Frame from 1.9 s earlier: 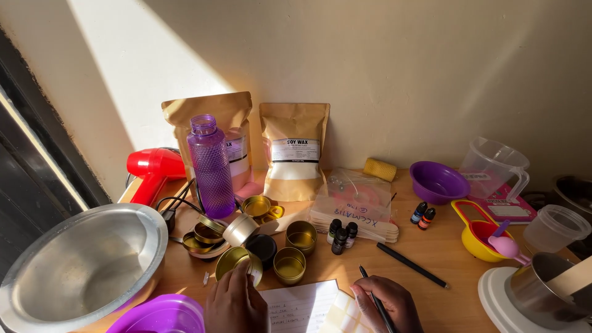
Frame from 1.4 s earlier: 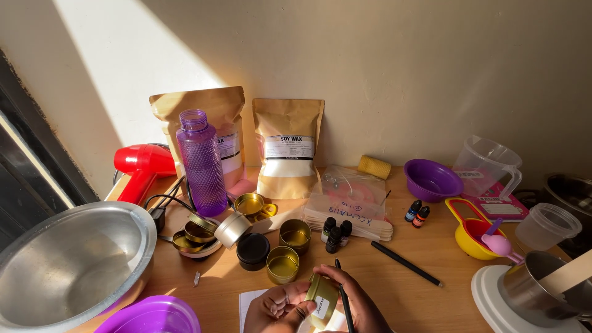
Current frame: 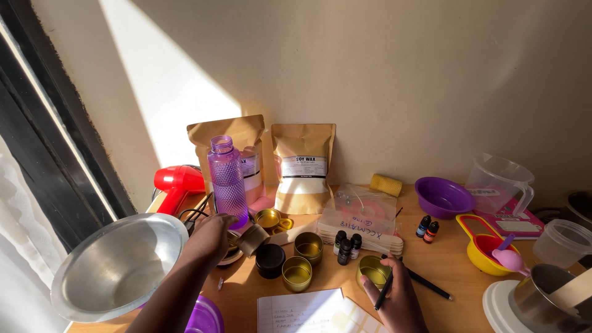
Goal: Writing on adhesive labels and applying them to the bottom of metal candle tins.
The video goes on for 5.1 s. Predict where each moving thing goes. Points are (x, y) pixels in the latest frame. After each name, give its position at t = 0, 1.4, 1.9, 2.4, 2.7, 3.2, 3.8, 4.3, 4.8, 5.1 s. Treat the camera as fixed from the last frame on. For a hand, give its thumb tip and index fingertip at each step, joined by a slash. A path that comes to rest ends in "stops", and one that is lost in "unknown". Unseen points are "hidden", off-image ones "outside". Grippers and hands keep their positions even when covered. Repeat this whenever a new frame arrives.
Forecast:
gold candle tin with white label: (374, 272) (370, 274) (371, 277) (364, 279) (371, 279) (370, 278) (366, 282) (371, 281) (375, 285) (375, 285)
gold tin lid: hidden (387, 257) (374, 266) (368, 269) (377, 264) (373, 268) (375, 274) (393, 270) (382, 275) (380, 275)
black pen: (388, 284) (405, 277) (389, 279) (385, 286) (393, 278) (385, 280) (407, 276) (425, 277) (409, 286) (411, 288)
left hand: (217, 235)/(238, 220) (353, 278)/(352, 260) (343, 269)/(353, 265) (361, 276)/(349, 265) (351, 282)/(349, 268) (355, 292)/(354, 270) (369, 285)/(363, 270) (359, 268)/(371, 273) (367, 279)/(361, 288) (368, 282)/(360, 288)
right hand: (364, 279)/(381, 263) (376, 273)/(393, 244) (366, 282)/(373, 255) (358, 289)/(368, 254) (367, 278)/(379, 255) (363, 283)/(374, 251) (387, 267)/(376, 251) (402, 264)/(389, 250) (389, 269)/(370, 257) (388, 270)/(368, 258)

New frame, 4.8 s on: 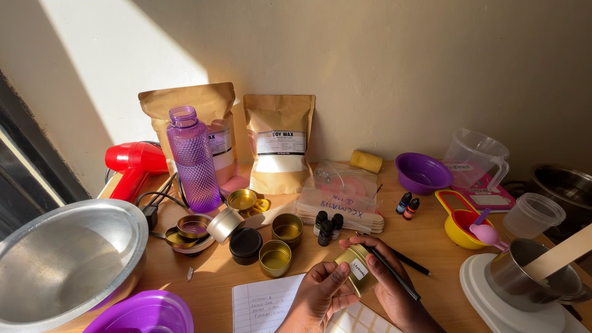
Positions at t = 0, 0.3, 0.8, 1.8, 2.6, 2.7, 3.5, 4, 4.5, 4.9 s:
gold candle tin with white label: (357, 271) (357, 272) (389, 257) (396, 261) stops
gold tin lid: (364, 261) (363, 261) (391, 249) (401, 251) stops
open gold candle tin: (287, 229) (287, 229) (287, 229) (281, 225) (318, 263) (321, 266) (327, 275) (321, 275) stops
black pen: (393, 272) (395, 274) (393, 255) (282, 224) (358, 270) (359, 270) (359, 268) (360, 274) (352, 272) (359, 278)
left hand: (347, 264)/(341, 272) (348, 268)/(340, 273) (338, 256)/(340, 253) (244, 248)/(262, 259) (326, 291)/(304, 254) (312, 272)/(307, 256) (324, 279)/(314, 261) (318, 277)/(313, 271) (329, 287)/(326, 270) (320, 281)/(323, 271)
right hand: (372, 255)/(352, 242) (371, 256)/(350, 243) (374, 253)/(382, 239) (266, 235)/(287, 222) (331, 268)/(324, 240) (332, 267)/(324, 244) (334, 288)/(329, 249) (338, 271)/(327, 250) (329, 275)/(323, 255) (335, 274)/(325, 256)

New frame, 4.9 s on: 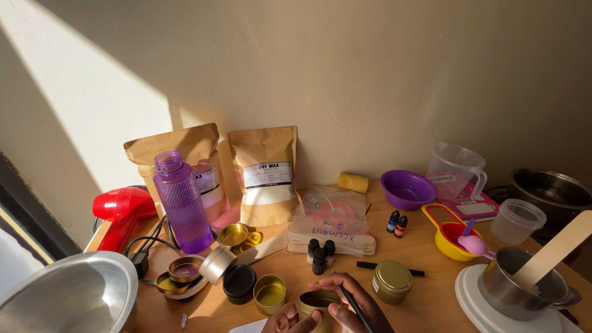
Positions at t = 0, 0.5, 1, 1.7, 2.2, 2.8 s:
gold candle tin with white label: (390, 285) (388, 278) (370, 292) (383, 285) stops
gold tin lid: (394, 275) (389, 271) (374, 276) (387, 274) stops
open gold candle tin: (318, 310) (310, 305) (309, 305) (303, 300) (305, 303) (302, 308)
black pen: (355, 308) (392, 278) (405, 277) (400, 269) (364, 289) (370, 294)
left hand: (319, 314)/(322, 302) (309, 298)/(312, 298) (307, 299)/(311, 298) (298, 293)/(303, 296) (292, 297)/(301, 291) (293, 299)/(300, 297)
right hand: (331, 307)/(320, 288) (374, 283)/(388, 272) (382, 278)/(361, 265) (384, 257)/(391, 233) (339, 305)/(340, 307) (342, 312)/(343, 310)

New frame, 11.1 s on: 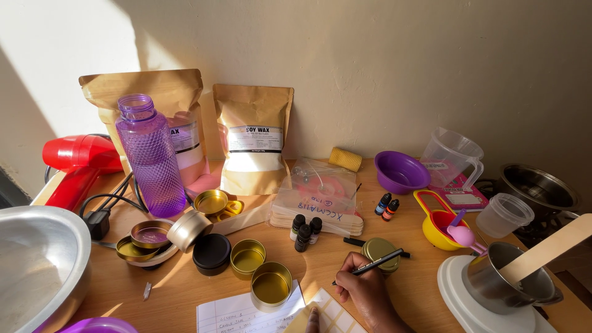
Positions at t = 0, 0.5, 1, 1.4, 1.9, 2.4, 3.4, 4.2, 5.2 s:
black pen: (372, 265) (368, 268) (361, 270) (361, 271) (374, 266) (365, 276) (370, 271) (353, 272) (354, 273)
sheet of adhesive labels: hidden (327, 313) (330, 321) outside outside outside outside (336, 327) (333, 327)
right hand: (339, 278)/(344, 280) (337, 282)/(342, 285) (330, 287)/(336, 289) (331, 288)/(336, 291) (340, 282)/(344, 281) (333, 290)/(331, 289) (335, 282)/(340, 280) (326, 292)/(330, 292) (324, 293)/(328, 292)

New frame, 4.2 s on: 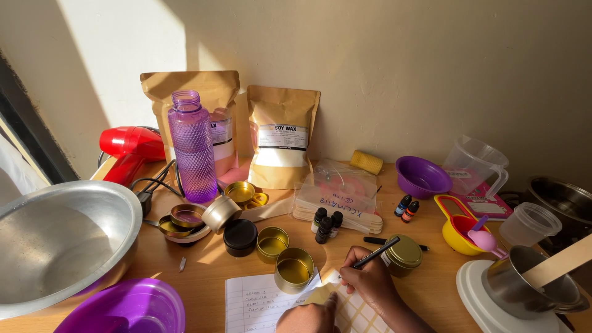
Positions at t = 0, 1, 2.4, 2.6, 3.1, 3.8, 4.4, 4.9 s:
black pen: (370, 256) (371, 257) (372, 258) (373, 258) (372, 257) (359, 277) (378, 288) (366, 284)
left hand: (333, 329)/(336, 293) (336, 328)/(339, 293) (338, 325)/(339, 293) (338, 325)/(338, 292) (336, 329)/(337, 291) (339, 305)/(331, 292) (345, 305)/(335, 278) (343, 300)/(325, 310)
right hand: (345, 273)/(348, 273) (342, 274)/(346, 273) (343, 270)/(349, 272) (344, 270)/(350, 271) (343, 271)/(350, 272) (346, 258)/(340, 262) (346, 281)/(351, 271) (342, 293)/(348, 286)

